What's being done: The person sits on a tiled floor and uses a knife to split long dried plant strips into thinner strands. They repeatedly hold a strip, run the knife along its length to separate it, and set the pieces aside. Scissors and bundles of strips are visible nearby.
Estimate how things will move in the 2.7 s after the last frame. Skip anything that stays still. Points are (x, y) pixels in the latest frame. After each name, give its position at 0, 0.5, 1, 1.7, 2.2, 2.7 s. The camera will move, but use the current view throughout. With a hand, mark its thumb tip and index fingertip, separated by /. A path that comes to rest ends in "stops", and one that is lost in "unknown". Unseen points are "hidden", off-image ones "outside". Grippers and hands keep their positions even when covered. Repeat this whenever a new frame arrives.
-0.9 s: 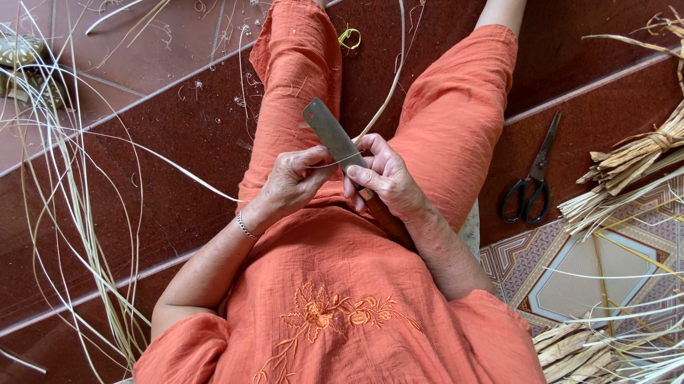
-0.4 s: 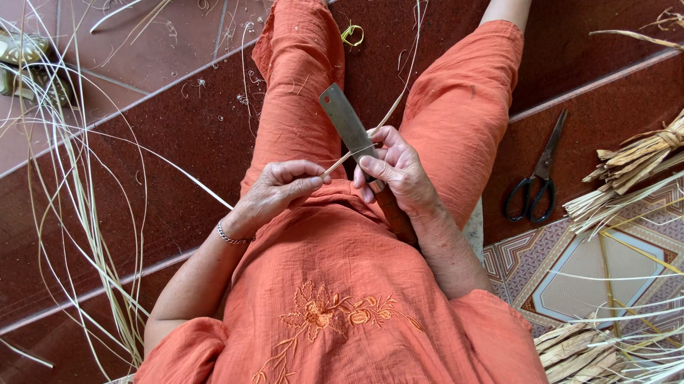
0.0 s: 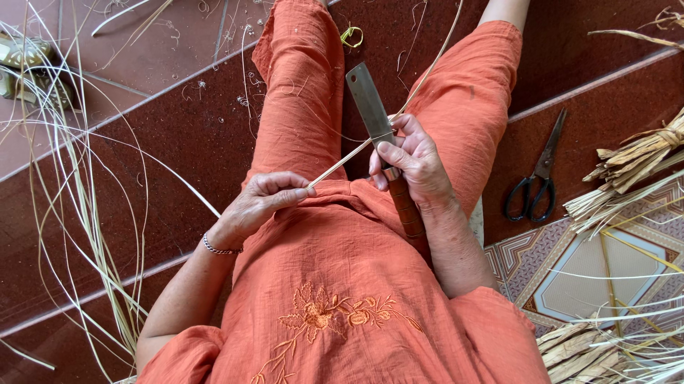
broad knife with wooden handle: (382, 133) (347, 156) (370, 143) (391, 132) (387, 130) (384, 141)
long dried plant strip: (342, 162) (366, 135) (341, 165) (343, 165) (346, 161) (347, 160)
left hand: (304, 192)/(313, 192) (335, 168)/(339, 167) (314, 182)/(320, 191) (295, 196)/(301, 203) (306, 193)/(316, 186) (320, 182)/(326, 179)
right hand: (381, 143)/(384, 127) (355, 167)/(356, 151) (376, 154)/(377, 137) (395, 140)/(398, 123) (386, 141)/(390, 128) (388, 148)/(389, 135)

